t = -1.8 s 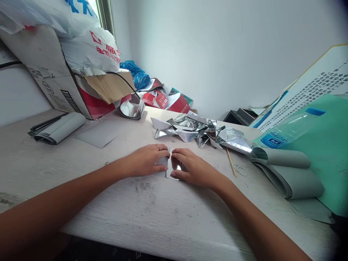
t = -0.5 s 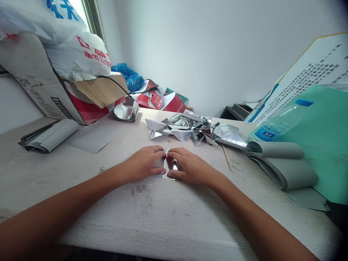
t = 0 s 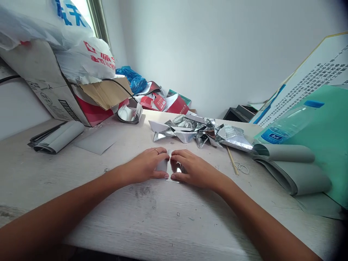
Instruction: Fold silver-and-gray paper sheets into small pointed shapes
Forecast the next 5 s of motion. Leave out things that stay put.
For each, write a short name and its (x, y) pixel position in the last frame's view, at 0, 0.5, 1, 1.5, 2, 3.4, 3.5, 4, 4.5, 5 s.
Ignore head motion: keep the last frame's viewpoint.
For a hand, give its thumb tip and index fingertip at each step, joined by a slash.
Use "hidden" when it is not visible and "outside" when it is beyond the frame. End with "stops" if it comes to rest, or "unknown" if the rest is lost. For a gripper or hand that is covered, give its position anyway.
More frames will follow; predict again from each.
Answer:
right hand: (173, 178)/(175, 170) (173, 178)/(174, 170) (172, 177)/(173, 168) (173, 177)/(173, 170) (174, 177)/(173, 168) (176, 168)/(173, 163) (178, 165)/(175, 163) (182, 161)/(182, 163) (183, 164)/(184, 166) (182, 165)/(184, 167)

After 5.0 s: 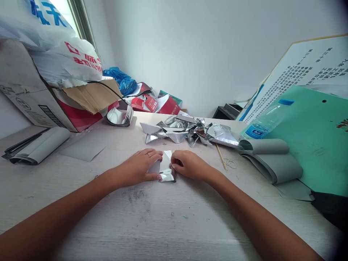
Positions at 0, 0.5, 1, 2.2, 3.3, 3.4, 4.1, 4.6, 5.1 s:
right hand: (174, 165)/(176, 168) (175, 165)/(175, 168) (177, 168)/(174, 166) (174, 180)/(173, 161) (175, 183)/(173, 162) (175, 184)/(174, 162) (165, 174)/(178, 168) (174, 163)/(178, 164) (171, 171)/(170, 162)

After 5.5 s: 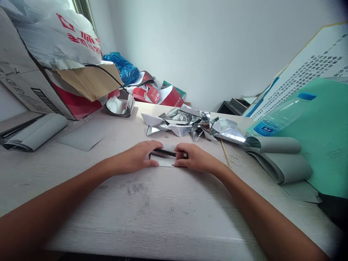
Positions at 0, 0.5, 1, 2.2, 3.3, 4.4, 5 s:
small silver-and-gray paper sheet: (166, 155) (165, 153) (165, 151) (163, 149) (164, 151) (160, 154) (158, 152)
left hand: (159, 163)/(164, 149) (155, 158)/(155, 157) (154, 155)/(153, 155) (147, 155)/(149, 156) (146, 154)/(149, 160) (149, 150)/(149, 151) (154, 162)/(151, 148)
right hand: (174, 164)/(178, 159) (175, 161)/(179, 161) (176, 160)/(176, 160) (176, 157)/(176, 159) (179, 159)/(177, 164) (175, 177)/(161, 175) (167, 173)/(158, 175)

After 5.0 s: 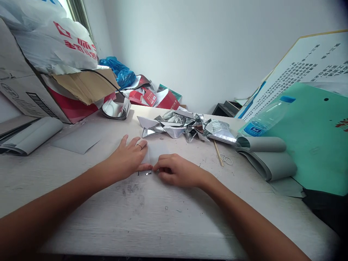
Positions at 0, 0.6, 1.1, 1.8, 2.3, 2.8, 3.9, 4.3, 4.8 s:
small silver-and-gray paper sheet: (153, 154) (151, 156) (148, 158) (153, 155) (152, 158) (148, 161) (150, 159) (155, 159) (156, 159)
left hand: (150, 163)/(147, 150) (152, 168)/(147, 151) (151, 169)/(149, 149) (150, 171)/(150, 149) (151, 173)/(150, 148) (150, 173)/(150, 148) (147, 157)/(150, 151) (149, 162)/(149, 151) (149, 162)/(150, 152)
right hand: (162, 174)/(153, 175) (158, 171)/(152, 166) (145, 169)/(147, 156) (144, 186)/(156, 178) (155, 166)/(153, 151) (155, 168)/(147, 156) (160, 167)/(153, 165) (160, 159)/(161, 154) (159, 157)/(164, 156)

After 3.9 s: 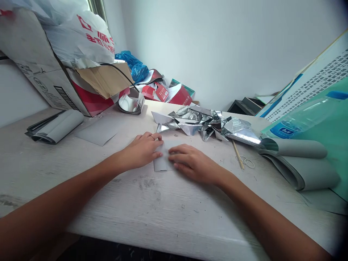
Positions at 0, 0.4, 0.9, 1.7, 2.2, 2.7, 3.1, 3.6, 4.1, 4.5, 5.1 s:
left hand: (162, 153)/(164, 147) (164, 158)/(164, 147) (164, 158)/(165, 148) (163, 158)/(163, 149) (165, 157)/(163, 150) (162, 160)/(163, 149) (161, 159)/(161, 150) stops
right hand: (176, 164)/(168, 161) (175, 156)/(176, 151) (175, 153)/(179, 153) (176, 154)/(164, 145) (171, 161)/(161, 158) (171, 159)/(163, 155) (167, 160)/(161, 156) (167, 160)/(161, 156) (166, 161)/(160, 155) stops

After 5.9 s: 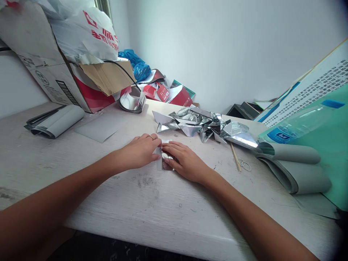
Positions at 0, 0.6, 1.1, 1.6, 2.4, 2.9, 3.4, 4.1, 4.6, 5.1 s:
left hand: (158, 156)/(159, 150) (159, 156)/(161, 149) (159, 156)/(164, 149) (158, 155)/(163, 151) (164, 154)/(161, 153) (166, 157)/(164, 153) (166, 157)/(163, 154) (164, 159)/(165, 158) stops
right hand: (166, 159)/(159, 152) (166, 159)/(160, 153) (166, 159)/(160, 154) (169, 157)/(165, 155) (168, 159)/(167, 158) (173, 154)/(166, 155) (173, 154)/(170, 156) (174, 157)/(173, 162) (176, 158)/(175, 160) (176, 158)/(177, 161)

